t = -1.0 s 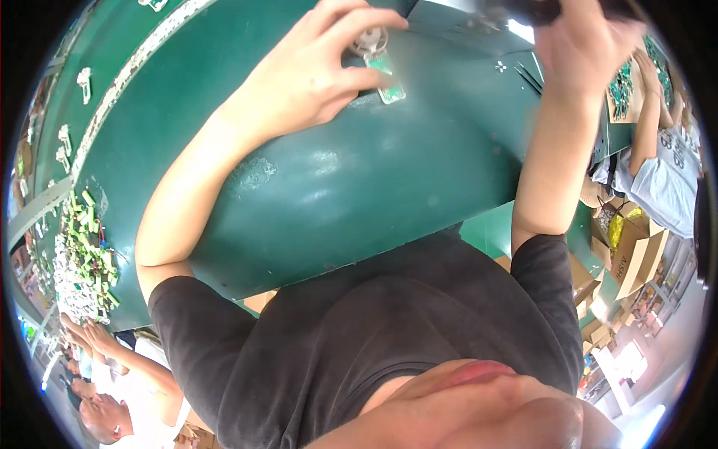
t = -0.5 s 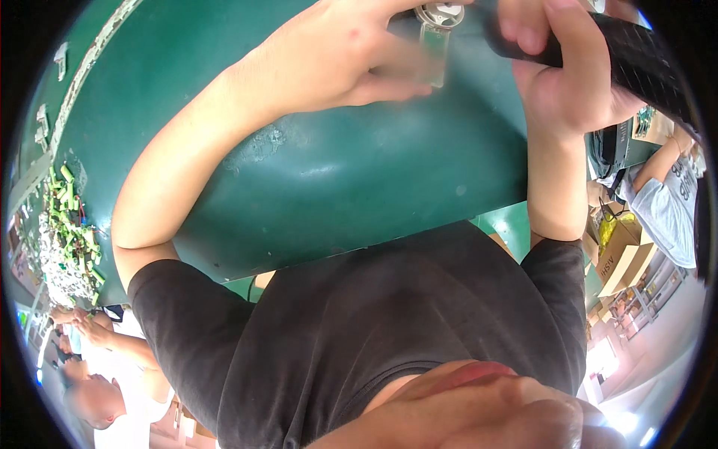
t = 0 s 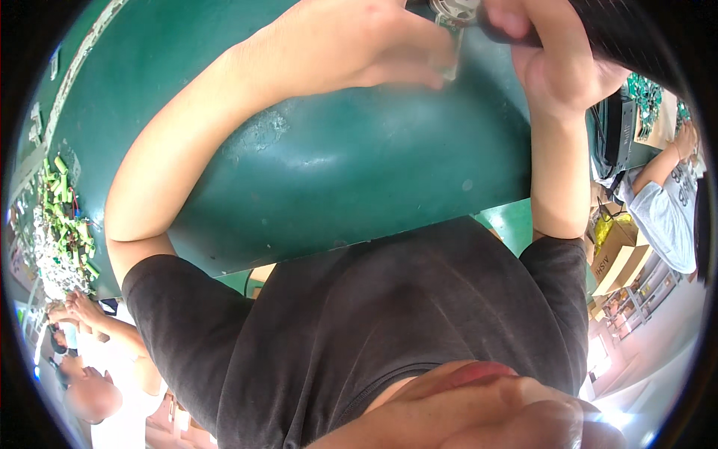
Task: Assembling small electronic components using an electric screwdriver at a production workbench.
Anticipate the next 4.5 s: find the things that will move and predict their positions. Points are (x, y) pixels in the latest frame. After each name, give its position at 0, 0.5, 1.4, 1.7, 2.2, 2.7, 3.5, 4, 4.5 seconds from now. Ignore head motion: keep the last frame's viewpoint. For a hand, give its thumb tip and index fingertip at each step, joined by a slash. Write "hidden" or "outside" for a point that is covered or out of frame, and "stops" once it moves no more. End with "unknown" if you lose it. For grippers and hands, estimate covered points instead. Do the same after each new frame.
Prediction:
black electric screwdriver: (611, 31) (638, 57) hidden (665, 78) (628, 70) (601, 52) hidden outside (616, 20)
small housing with green circuit board: hidden hidden hidden (499, 28) (468, 22) (463, 30) outside hidden hidden
left hand: (433, 77)/(450, 59) (426, 60)/(446, 35) unknown

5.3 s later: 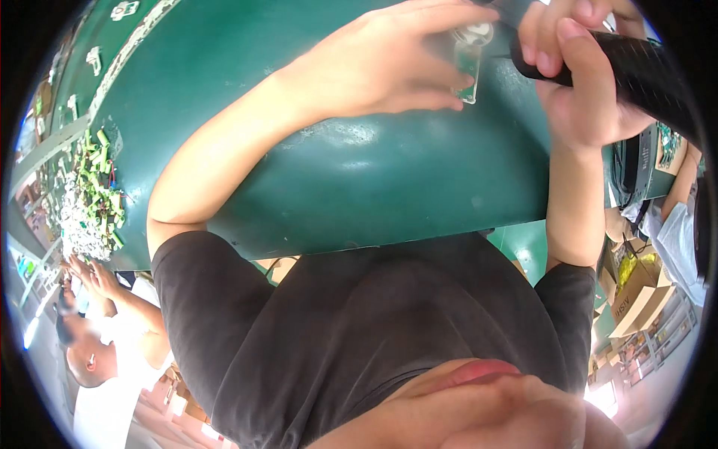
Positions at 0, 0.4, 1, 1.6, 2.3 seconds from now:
black electric screwdriver: (623, 70) (607, 57) (627, 35) hidden (626, 52)
small housing with green circuit board: (469, 58) (467, 58) outside hidden hidden
small housing with green circuit board: (125, 10) (125, 10) (125, 10) outside (478, 52)
left hand: (451, 99)/(461, 80) (452, 97)/(463, 76) outside unknown

